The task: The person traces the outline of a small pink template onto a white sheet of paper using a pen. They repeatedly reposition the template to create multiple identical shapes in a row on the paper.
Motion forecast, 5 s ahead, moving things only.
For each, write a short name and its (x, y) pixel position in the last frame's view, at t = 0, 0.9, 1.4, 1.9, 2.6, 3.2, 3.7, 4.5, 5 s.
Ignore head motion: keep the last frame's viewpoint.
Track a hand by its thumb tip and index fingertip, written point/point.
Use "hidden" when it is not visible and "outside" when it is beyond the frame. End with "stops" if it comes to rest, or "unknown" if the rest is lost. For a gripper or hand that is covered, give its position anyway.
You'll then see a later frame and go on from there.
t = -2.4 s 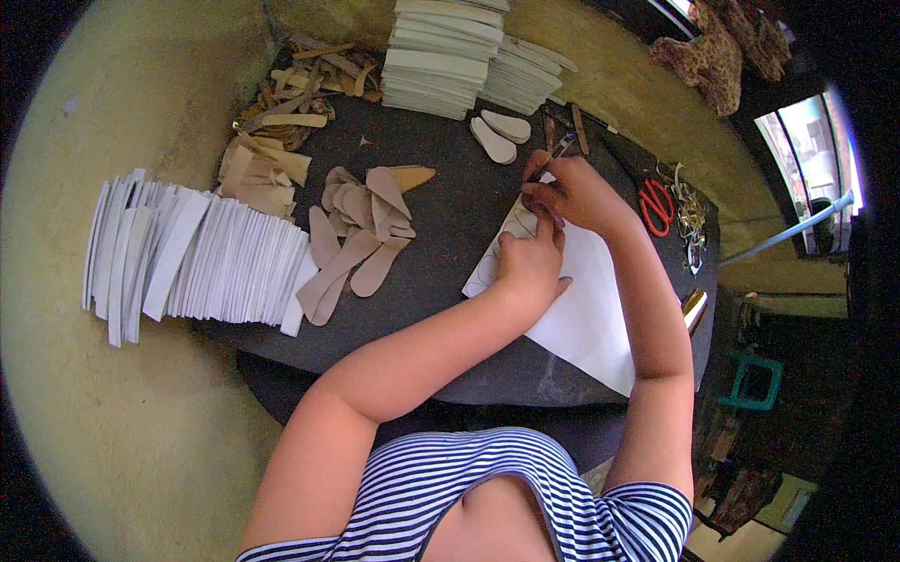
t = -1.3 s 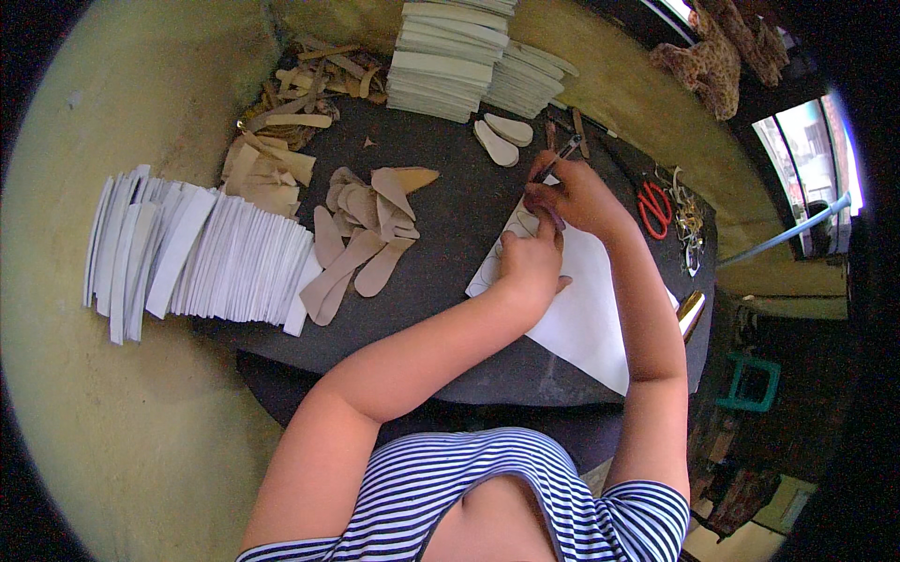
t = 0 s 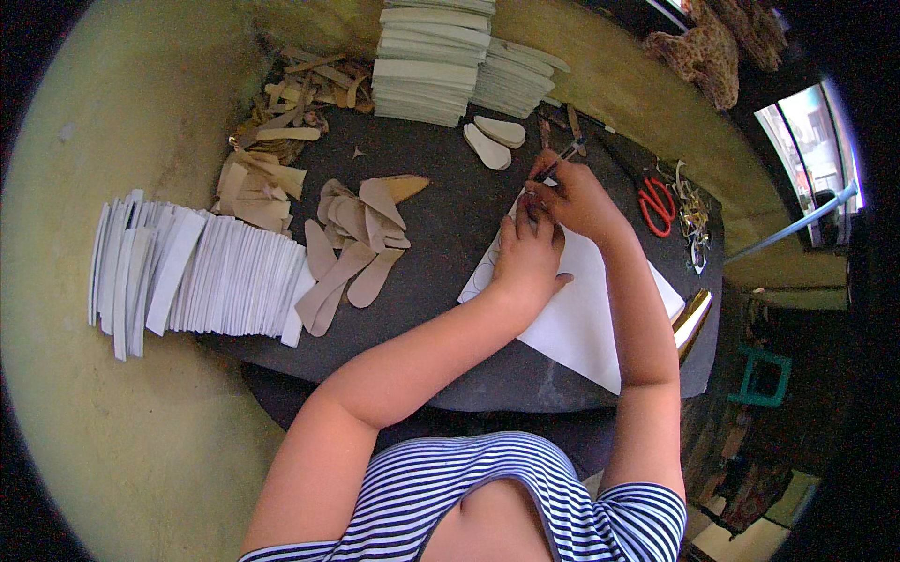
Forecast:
ballpoint pen: (560, 159) (560, 165) (586, 183) (588, 195) (598, 219) (593, 226) (593, 227) (597, 230) (591, 235)
left hand: (560, 275)/(552, 220) (559, 277)/(548, 221) (559, 275)/(549, 225) (555, 274)/(546, 225) (555, 273)/(545, 227) (552, 272)/(543, 227) (549, 269)/(543, 227) (509, 229)/(539, 219) (514, 225)/(537, 218)
right hand: (534, 187)/(538, 179) (538, 189)/(542, 180) (556, 205)/(558, 198) (560, 213)/(561, 206) (567, 226)/(568, 219) (564, 236)/(565, 228) stops

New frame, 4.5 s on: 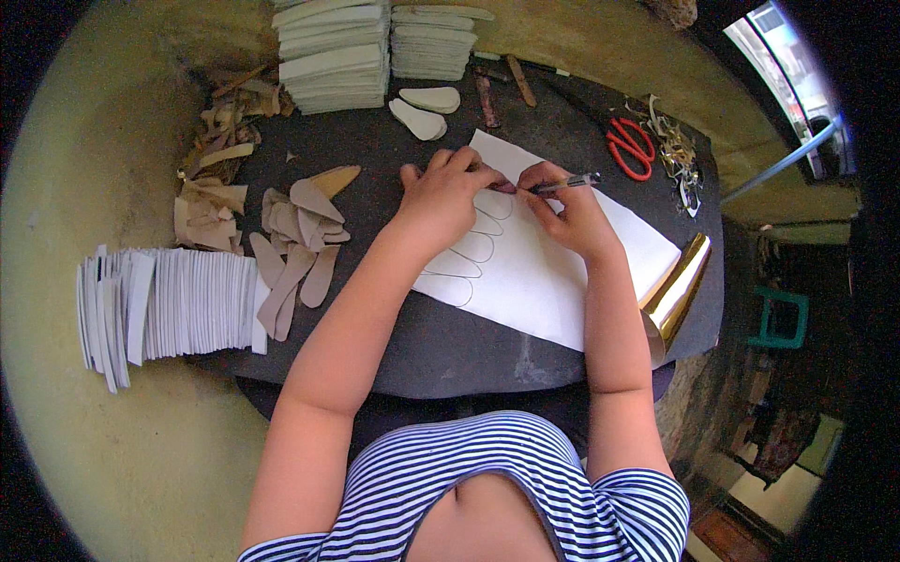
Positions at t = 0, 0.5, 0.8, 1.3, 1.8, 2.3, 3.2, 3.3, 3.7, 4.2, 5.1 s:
ballpoint pen: (561, 184) (553, 190) (557, 192) (559, 202) (561, 207) (552, 204) (546, 208) (546, 208) (540, 208) (532, 203) (546, 189)
left hand: (461, 199)/(495, 183) (467, 194)/(493, 181) (472, 197)/(493, 181) (474, 198)/(493, 179) (477, 202)/(491, 180) (477, 204)/(491, 178) (474, 201)/(490, 146) (475, 201)/(488, 146) (475, 201)/(485, 148) (473, 202)/(484, 149) (469, 203)/(478, 166)
right hand: (525, 198)/(526, 190) (521, 201)/(515, 189) (518, 199)/(520, 190) (513, 199)/(517, 191) (515, 204)/(517, 192) (507, 202)/(507, 189) (505, 207)/(500, 189) (504, 211)/(499, 190) (502, 207)/(495, 188) (497, 206)/(488, 181) (504, 197)/(507, 183)

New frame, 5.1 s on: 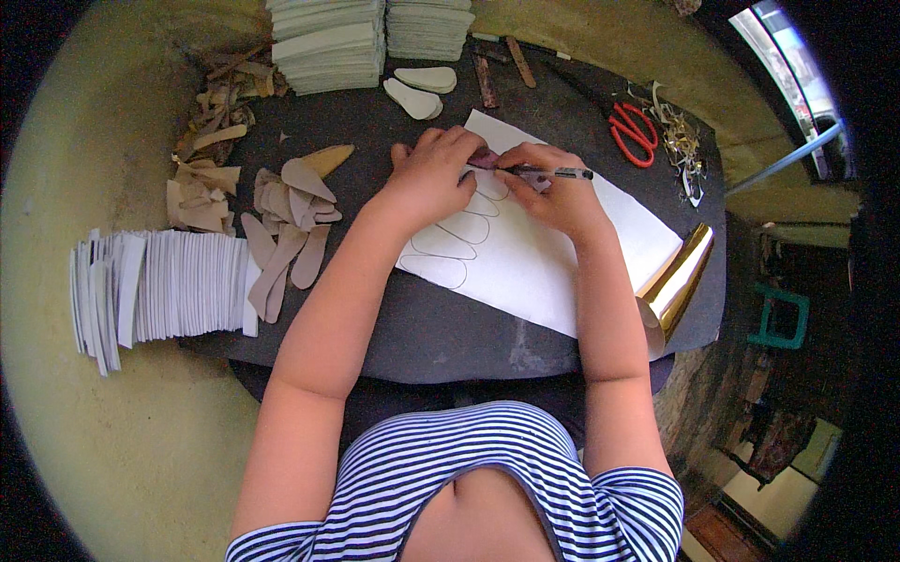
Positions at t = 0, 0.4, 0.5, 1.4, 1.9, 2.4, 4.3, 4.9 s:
small pink sole template: (482, 157) (489, 160) (489, 161) (464, 145) (459, 118) (494, 153) (496, 146) (499, 147)
ballpoint pen: (546, 171) (564, 165) (568, 161) (583, 142) (579, 128) (566, 153) (551, 172) (552, 174)
left hand: (467, 185)/(477, 148) (466, 183)/(476, 150) (466, 183)/(476, 151) (457, 162)/(467, 128) (476, 134)/(451, 127) (482, 172)/(482, 131) (458, 151)/(468, 122) (444, 160)/(471, 135)
right hand: (502, 179)/(506, 165) (521, 177)/(523, 168) (525, 176)/(527, 168) (539, 134)/(536, 126) (546, 106)/(537, 99) (529, 124)/(522, 116) (515, 169)/(514, 137) (517, 167)/(514, 136)

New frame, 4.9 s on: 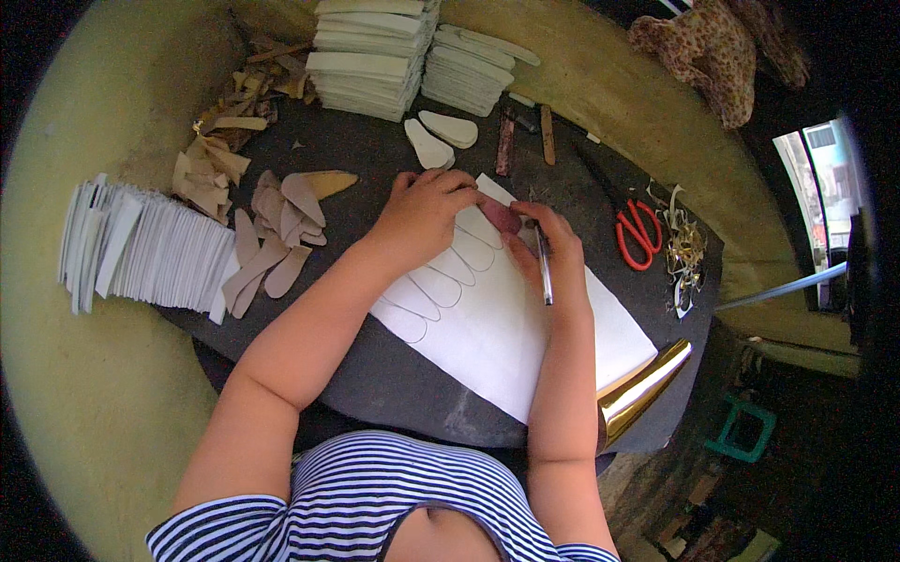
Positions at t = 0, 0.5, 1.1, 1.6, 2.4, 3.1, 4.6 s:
ballpoint pen: (543, 256) (543, 255) (547, 259) (570, 242) (540, 263) (593, 237) (546, 185)
left hand: (443, 212)/(476, 194) (454, 229)/(479, 202) (472, 264)/(498, 228) (480, 266)/(500, 230) (482, 268)/(500, 229) (484, 262)/(499, 226) (473, 289)/(498, 231)
right hand: (511, 239)/(517, 208) (512, 236)/(518, 205) (528, 231)/(519, 209) (540, 220)/(536, 195) (530, 235)/(524, 210) (556, 206)/(552, 194) (498, 197)/(505, 192)

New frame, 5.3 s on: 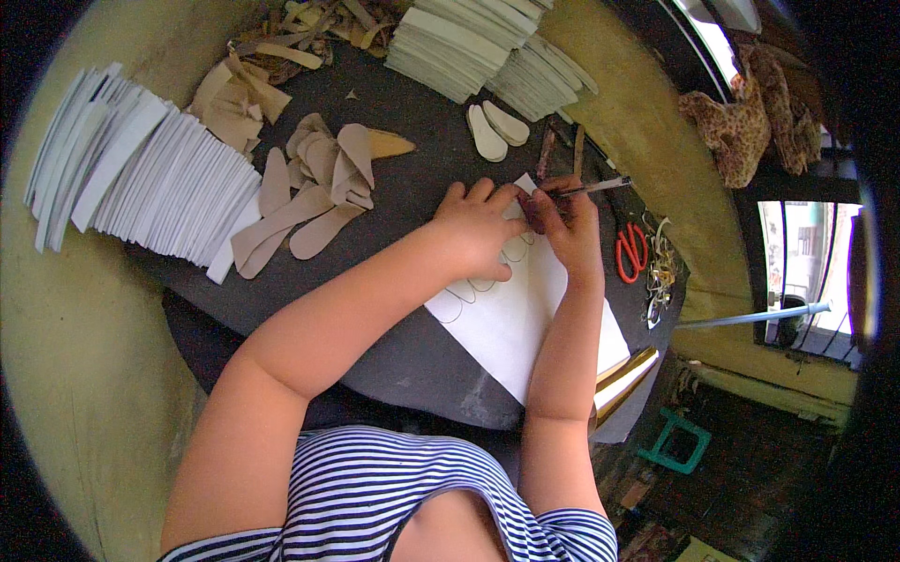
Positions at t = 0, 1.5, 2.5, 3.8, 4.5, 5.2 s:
ballpoint pen: (584, 190) (541, 159) (537, 159) (519, 161) (529, 163) (541, 160)
left hand: (497, 274)/(522, 227) (538, 293)/(541, 233) (536, 291)/(541, 233) unknown
right hand: (536, 195)/(542, 192) (523, 195)/(528, 185) (525, 198)/(528, 186) (516, 194)/(523, 182) (521, 193)/(523, 181) (522, 188)/(525, 182)

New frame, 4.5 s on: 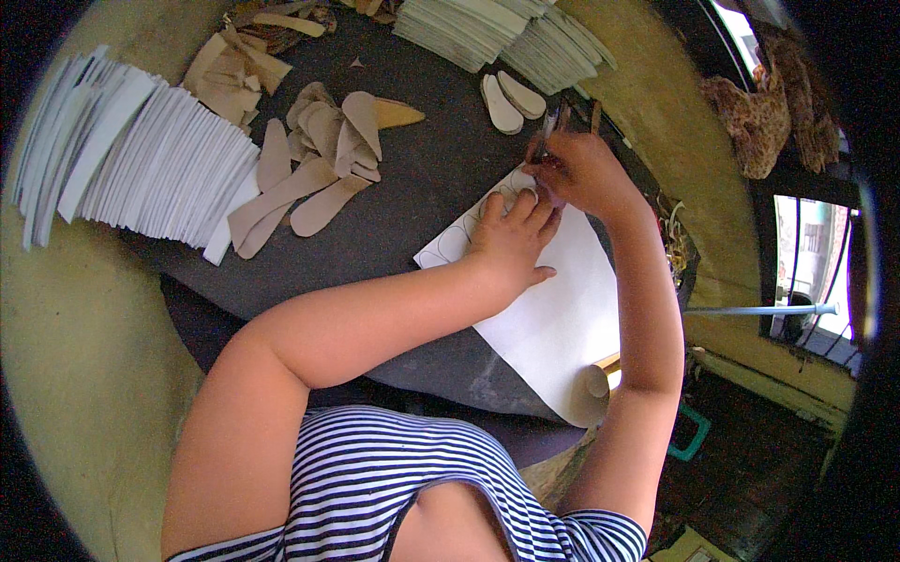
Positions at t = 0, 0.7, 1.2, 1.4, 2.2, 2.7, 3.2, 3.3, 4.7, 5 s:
ballpoint pen: (544, 138) (556, 135) (563, 131) (565, 133) (570, 135) (572, 134) (580, 132) (577, 132) (578, 139) (585, 152)

